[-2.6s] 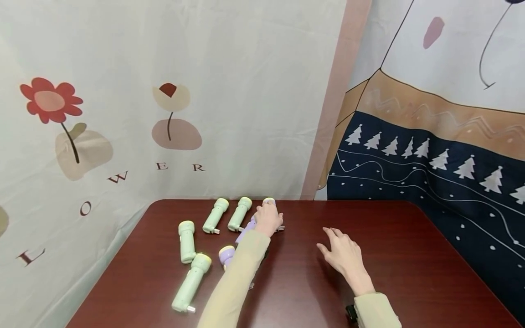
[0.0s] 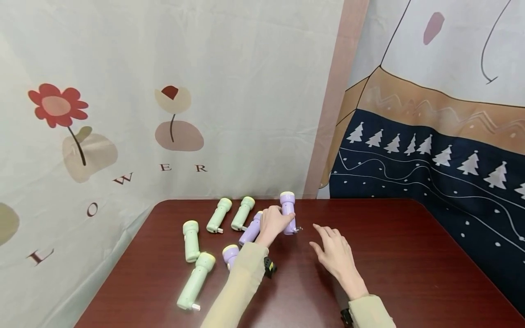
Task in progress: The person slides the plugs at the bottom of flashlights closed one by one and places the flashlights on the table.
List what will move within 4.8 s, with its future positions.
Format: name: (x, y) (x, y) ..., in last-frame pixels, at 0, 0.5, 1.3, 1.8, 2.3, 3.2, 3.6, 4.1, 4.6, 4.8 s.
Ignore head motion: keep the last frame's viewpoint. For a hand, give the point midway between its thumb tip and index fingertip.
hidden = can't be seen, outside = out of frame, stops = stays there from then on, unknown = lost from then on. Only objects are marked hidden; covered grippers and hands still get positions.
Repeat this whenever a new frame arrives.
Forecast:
purple flashlight: (289, 213) (293, 217) (296, 219) (297, 220) stops
left hand: (282, 216) (285, 219) (289, 221) (289, 223) (290, 223) stops

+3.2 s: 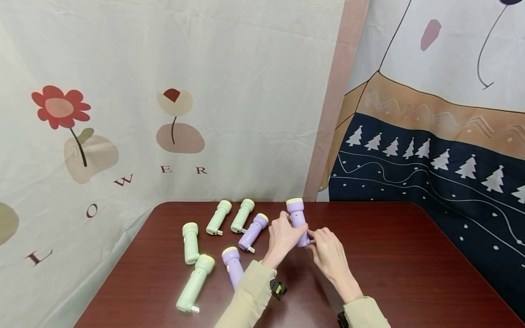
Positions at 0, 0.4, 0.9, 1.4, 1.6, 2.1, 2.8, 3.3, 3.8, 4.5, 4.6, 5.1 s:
purple flashlight: (299, 222) (299, 222) (300, 222) (300, 223) (300, 223) (302, 224) (305, 227) (332, 237) (358, 249) stops
left hand: (292, 224) (292, 224) (293, 224) (293, 224) (293, 224) (295, 225) (298, 229) (326, 238) (356, 251) (357, 252) (356, 253) (349, 252)
right hand: (303, 238) (303, 239) (303, 238) (302, 239) (302, 239) (302, 241) (305, 246) (343, 243) (373, 243) (372, 244) (372, 244) (367, 243)

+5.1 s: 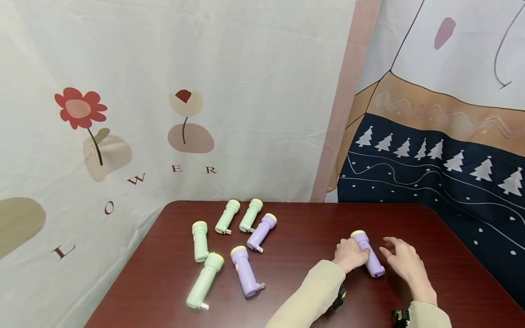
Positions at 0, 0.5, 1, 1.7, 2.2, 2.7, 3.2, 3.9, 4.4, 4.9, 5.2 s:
purple flashlight: (245, 271) (245, 271) (245, 271) (245, 271) (245, 272) (245, 271) (246, 271) (253, 268) (264, 259) (274, 252) (279, 248)
left hand: (358, 254) (357, 255) (344, 248) (253, 256) (239, 270) (238, 269) (239, 270) (243, 266) (254, 255) (265, 248) (270, 244)
right hand: (377, 244) (373, 244) (368, 250) (368, 252) (367, 252) (367, 252) (367, 252) (368, 252) (367, 253) (367, 251) (366, 249)

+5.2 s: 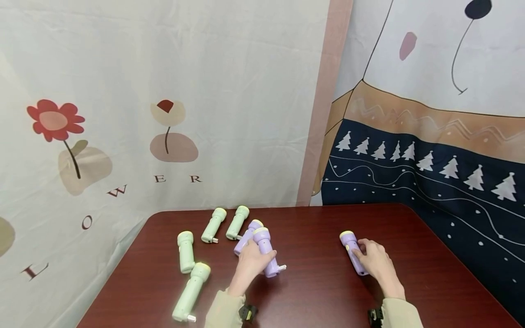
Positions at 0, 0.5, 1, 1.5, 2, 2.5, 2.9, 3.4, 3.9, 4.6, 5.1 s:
purple flashlight: (267, 252) (271, 247) (276, 243) (281, 240) (284, 240) (287, 240) (289, 240) stops
left hand: (258, 249) (263, 246) (269, 243) (274, 242) (277, 241) (280, 241) (283, 241) stops
right hand: (350, 248) (343, 244) (331, 239) (317, 241) (305, 248) (298, 252) (296, 254) (296, 256) stops

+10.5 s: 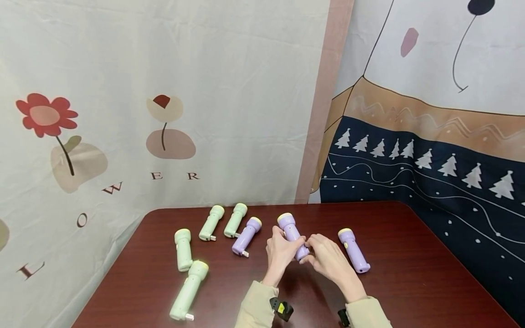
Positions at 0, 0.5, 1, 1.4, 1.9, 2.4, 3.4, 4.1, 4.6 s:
purple flashlight: (294, 237) (294, 235) (298, 238) (296, 243) (306, 245) (328, 251) (337, 253) stops
left hand: (288, 238) (289, 237) (292, 239) (292, 244) (301, 246) (323, 248) (331, 250) (295, 235) (252, 223)
right hand: (297, 257) (297, 256) (303, 252) (341, 241) (346, 248) stops

